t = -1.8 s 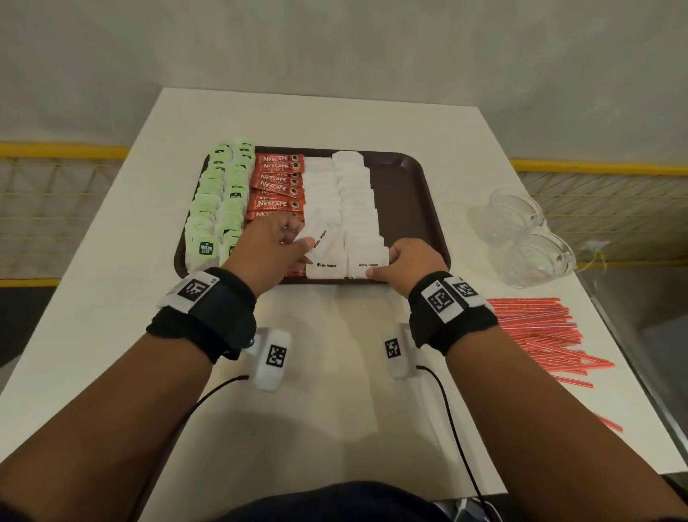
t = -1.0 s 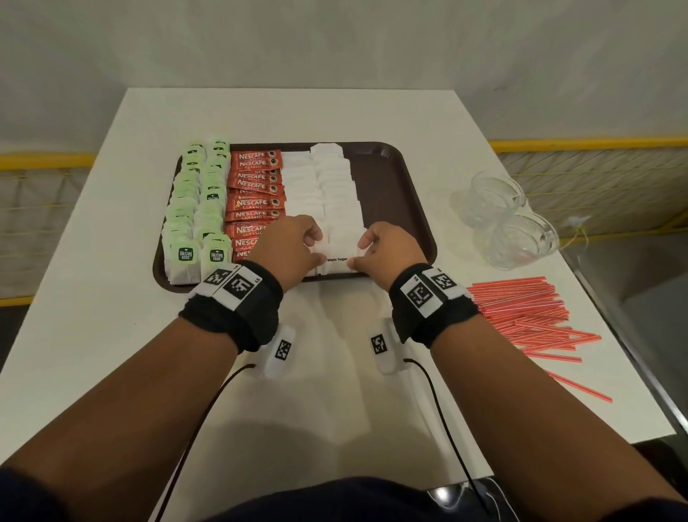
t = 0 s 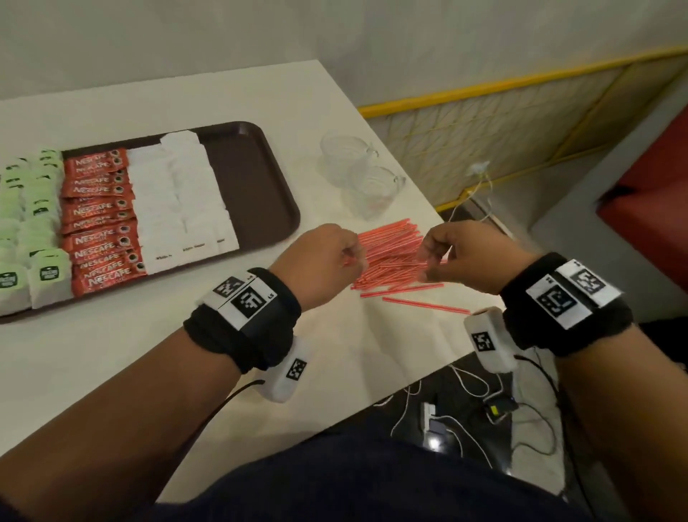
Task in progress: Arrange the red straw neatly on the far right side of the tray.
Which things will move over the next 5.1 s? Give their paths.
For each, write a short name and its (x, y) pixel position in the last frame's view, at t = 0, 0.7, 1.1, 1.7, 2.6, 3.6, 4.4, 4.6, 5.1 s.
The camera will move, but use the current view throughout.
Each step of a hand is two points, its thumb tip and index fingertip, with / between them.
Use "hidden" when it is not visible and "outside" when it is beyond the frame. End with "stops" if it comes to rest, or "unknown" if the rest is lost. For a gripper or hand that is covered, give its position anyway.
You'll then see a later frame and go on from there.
bunch of red straws: (396, 269) (377, 270) (383, 267) (387, 268) (386, 277) (323, 232) (241, 239) (237, 244) (230, 259)
left hand: (364, 261)/(360, 263) (386, 289)/(381, 259) (399, 286)/(386, 256) (399, 275)/(388, 261) (393, 286)/(389, 282) (331, 256)/(318, 263) (249, 257)/(251, 264) (254, 260)/(257, 264) (250, 248)/(251, 257)
right hand: (417, 278)/(424, 263) (423, 280)/(415, 275) (417, 273)/(408, 255) (412, 270)/(409, 258) (401, 283)/(403, 272) (327, 237)/(327, 217) (176, 223)/(197, 249) (169, 233)/(176, 224) (191, 244)/(174, 201)

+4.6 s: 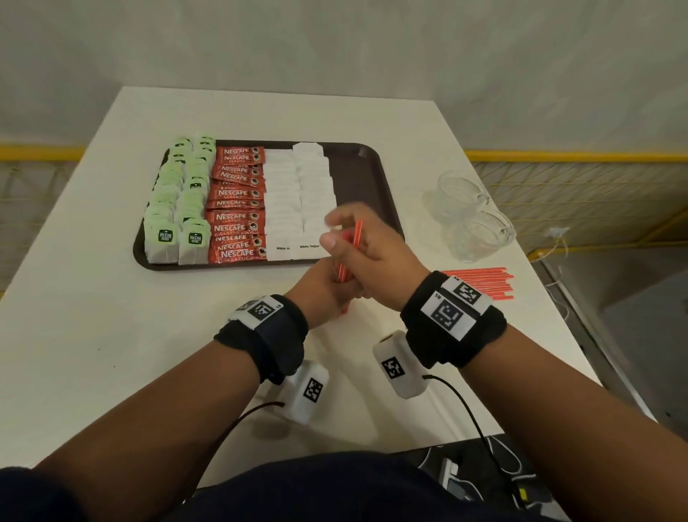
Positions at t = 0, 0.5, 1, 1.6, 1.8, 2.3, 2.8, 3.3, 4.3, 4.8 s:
bunch of red straws: (350, 254) (342, 266) (347, 255) (352, 242) (353, 238) (366, 222) (363, 191) (369, 219) (363, 223) (363, 223)
left hand: (368, 273)/(372, 278) (369, 262)/(369, 270) (357, 274)/(363, 260) (362, 267)/(360, 263) (359, 262)/(359, 269) (391, 250)/(379, 260) (381, 230)/(362, 236) (321, 259)/(319, 257) (351, 250)/(345, 254) (470, 296)/(461, 271)
right hand: (325, 234)/(325, 227) (339, 248)/(330, 207) (330, 247)/(318, 220) (315, 241)/(313, 214) (319, 233)/(345, 228) (352, 185)/(370, 202) (342, 176)/(353, 178) (350, 207)/(370, 204) (376, 196)/(399, 208) (499, 303)/(500, 278)

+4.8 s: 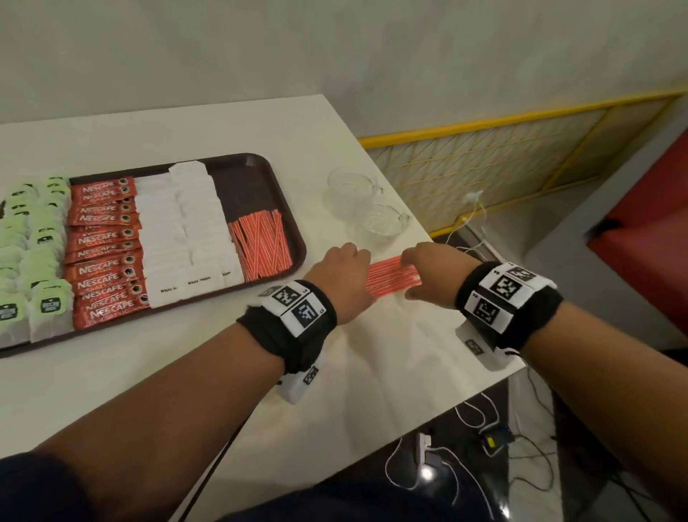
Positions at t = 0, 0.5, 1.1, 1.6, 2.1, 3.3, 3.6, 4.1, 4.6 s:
bunch of red straws: (391, 277) (396, 278) (392, 286) (387, 286) (390, 289) (246, 273) (224, 274) (199, 277) (208, 271)
left hand: (375, 293)/(364, 268) (380, 288)/(372, 272) (378, 280)/(374, 276) (376, 284)/(373, 277) (375, 291)/(373, 281) (279, 291)/(274, 307) (255, 298)/(251, 310) (237, 279)/(237, 291) (236, 288)/(236, 290)
right hand: (404, 292)/(403, 266) (406, 283)/(395, 268) (393, 296)/(397, 283) (386, 292)/(393, 286) (388, 299)/(395, 288) (213, 270)/(244, 278) (181, 300)/(207, 281) (175, 290)/(161, 232) (180, 288)/(180, 235)

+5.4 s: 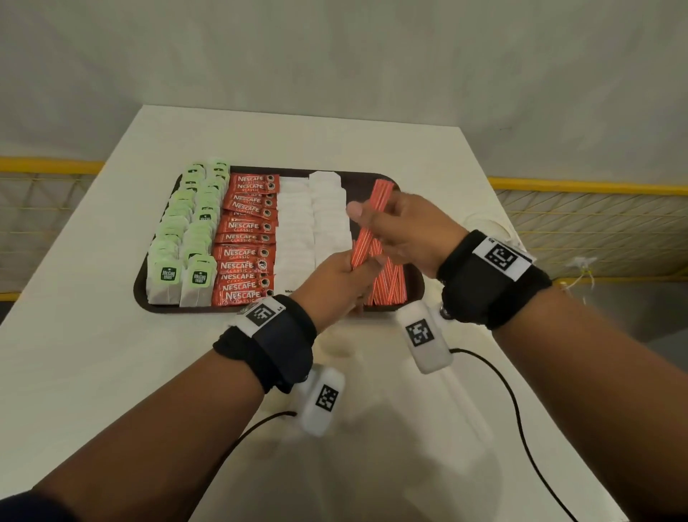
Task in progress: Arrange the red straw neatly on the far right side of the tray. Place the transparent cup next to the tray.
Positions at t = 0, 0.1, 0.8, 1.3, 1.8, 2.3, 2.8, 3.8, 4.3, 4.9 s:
bunch of red straws: (371, 224) (377, 212) (370, 193) (366, 208) (364, 209) (285, 191) stops
dark brown tray: (278, 238) (278, 238) (278, 238) (278, 238) (278, 238) (278, 238) (283, 238) (207, 222) (201, 215) (195, 213)
left hand: (384, 258)/(370, 281) (384, 250)/(372, 268) (332, 264)/(329, 248) (327, 264)/(324, 251) (330, 262)/(325, 253) (270, 242)/(262, 222) (209, 311)/(168, 270) (104, 295)/(64, 250) (101, 287)/(64, 248) (240, 224)/(225, 171)
right hand: (349, 208)/(370, 227) (345, 211)/(357, 234) (353, 191)/(372, 190) (353, 197)/(376, 196) (365, 205)/(379, 205) (370, 241)/(401, 238) (364, 316)/(396, 261) (269, 297)/(302, 244) (256, 289)/(291, 238) (317, 258)/(332, 241)

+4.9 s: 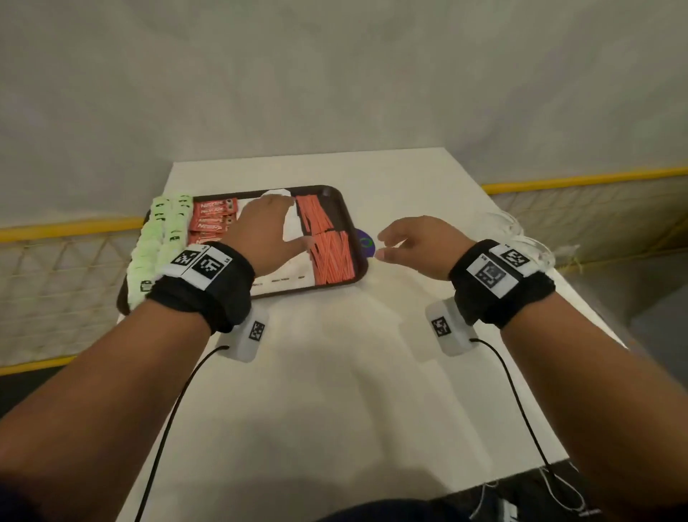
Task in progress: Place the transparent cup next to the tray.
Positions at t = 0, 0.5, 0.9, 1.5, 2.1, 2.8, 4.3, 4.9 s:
transparent glass cup: (498, 228) (498, 228) (491, 228) (459, 214) (319, 188) (305, 213) (384, 231) (382, 232)
transparent glass cup: (533, 253) (533, 253) (514, 262) (494, 254) (392, 207) (368, 196) stops
left hand: (308, 237)/(286, 199) (497, 252)/(475, 201) (489, 257)/(471, 200) (471, 235)/(437, 195) (334, 200)/(285, 163) (319, 225)/(272, 186) (369, 240)/(367, 219) (376, 246)/(362, 216)
right hand: (376, 253)/(380, 240) (581, 235)/(558, 230) (554, 265)/(542, 254) (527, 257)/(524, 259) (407, 214)/(410, 220) (368, 214)/(383, 224) (388, 248)/(395, 254) (406, 235)/(395, 231)

